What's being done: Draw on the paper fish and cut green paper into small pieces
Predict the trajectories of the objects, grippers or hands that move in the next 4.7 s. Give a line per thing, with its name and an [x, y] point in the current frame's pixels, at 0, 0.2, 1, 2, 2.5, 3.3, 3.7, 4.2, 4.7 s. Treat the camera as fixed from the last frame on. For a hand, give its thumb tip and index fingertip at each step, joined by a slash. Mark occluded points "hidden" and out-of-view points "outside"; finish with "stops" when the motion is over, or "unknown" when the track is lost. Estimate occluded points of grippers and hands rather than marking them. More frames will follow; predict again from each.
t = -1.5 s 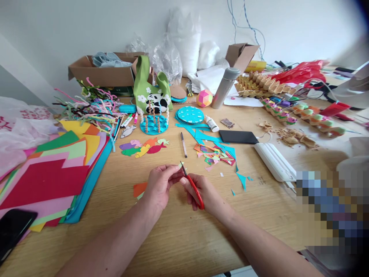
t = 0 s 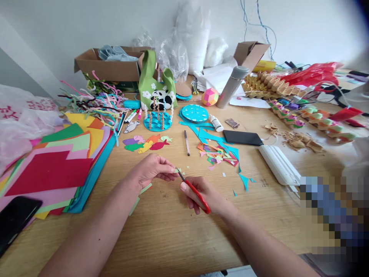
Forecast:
red-handled scissors: [194, 191] [194, 191] [192, 192] [194, 187] [195, 186] [194, 185] [194, 185] [194, 185] [206, 175]
small light green paper piece: [176, 170] [176, 170] [175, 170] [177, 166] [182, 162] [182, 165] [183, 165] [182, 165] [170, 155]
left hand: [178, 171]/[178, 173] [178, 171]/[178, 172] [177, 170]/[176, 171] [179, 166]/[178, 168] [185, 163]/[182, 164] [185, 165]/[183, 167] [185, 165]/[184, 167] [184, 164]/[183, 167] [172, 154]/[171, 156]
right hand: [176, 187]/[189, 198] [176, 187]/[189, 197] [174, 190]/[190, 195] [177, 182]/[188, 192] [182, 175]/[186, 190] [178, 178]/[185, 188] [178, 177]/[185, 189] [178, 178]/[185, 189] [201, 160]/[198, 186]

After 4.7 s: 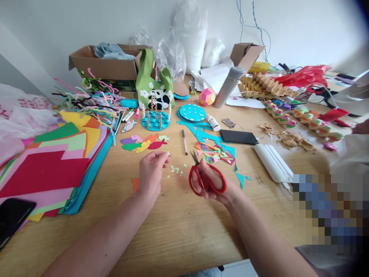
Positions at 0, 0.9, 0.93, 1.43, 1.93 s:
red-handled scissors: [204, 174] [217, 183] [216, 184] [218, 194] [200, 189]
left hand: [170, 153]/[169, 155] [178, 166]/[187, 164] [178, 164]/[186, 162] [161, 147]/[167, 145] [150, 139]/[155, 135]
right hand: [199, 158]/[196, 185] [201, 182]/[208, 182] [200, 185]/[208, 185] [204, 196]/[205, 189] [187, 195]/[188, 180]

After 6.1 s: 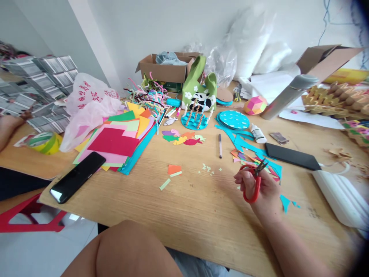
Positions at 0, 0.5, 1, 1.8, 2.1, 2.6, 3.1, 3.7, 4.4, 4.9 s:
red-handled scissors: [253, 178] [253, 180] [253, 181] [238, 179] [242, 180] [248, 182] [231, 192] [232, 192] [231, 192] [244, 195]
light green paper strip: [176, 175] hidden hidden [220, 166] [220, 169] [218, 170] [210, 165] [210, 165] [210, 165] [225, 164]
right hand: [240, 170]/[239, 177] [243, 170]/[240, 178] [241, 172]/[241, 180] [220, 176]/[224, 173] [225, 176]/[227, 173] [234, 171]/[232, 181] [218, 184]/[222, 193] [218, 184]/[223, 193] [217, 185]/[224, 194] [226, 184]/[236, 197]

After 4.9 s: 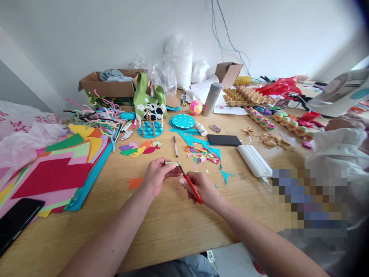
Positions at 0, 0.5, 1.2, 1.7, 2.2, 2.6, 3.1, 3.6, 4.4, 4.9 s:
red-handled scissors: [191, 184] [201, 189] [200, 180] [177, 164] [176, 169] [175, 171] [168, 186] stops
light green paper strip: [172, 163] [185, 166] [165, 169] [162, 170] [162, 170] [160, 169] [155, 167] stops
left hand: [179, 165]/[175, 165] [192, 168]/[187, 168] [166, 168]/[164, 169] [163, 169]/[162, 171] [164, 174]/[163, 175] [161, 170]/[159, 173] [157, 167]/[156, 169] stops
right hand: [175, 180]/[187, 188] [186, 183]/[195, 193] [194, 164]/[193, 183] [162, 167]/[168, 166] [165, 175]/[169, 171] [163, 167]/[165, 175] [154, 179]/[162, 190] [153, 181]/[163, 190] stops

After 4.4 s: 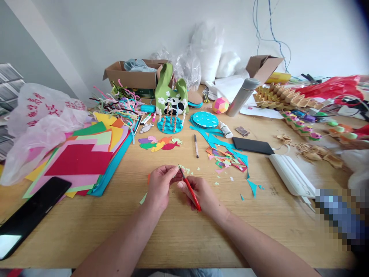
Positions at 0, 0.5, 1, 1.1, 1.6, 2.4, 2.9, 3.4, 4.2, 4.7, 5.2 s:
right hand: [175, 183]/[185, 193] [175, 182]/[185, 192] [177, 180]/[186, 192] [179, 178]/[187, 193] [180, 180]/[188, 196] stops

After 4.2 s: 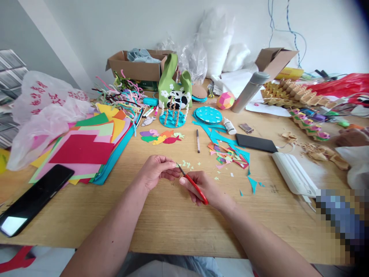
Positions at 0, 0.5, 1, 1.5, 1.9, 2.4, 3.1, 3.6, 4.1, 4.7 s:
right hand: [176, 181]/[189, 190] [176, 181]/[190, 190] [178, 175]/[188, 188] [179, 172]/[184, 186] [179, 172]/[183, 186] [177, 173]/[183, 185] [177, 172]/[183, 185] [178, 171]/[184, 184] [179, 171]/[186, 184] [177, 180]/[189, 192]

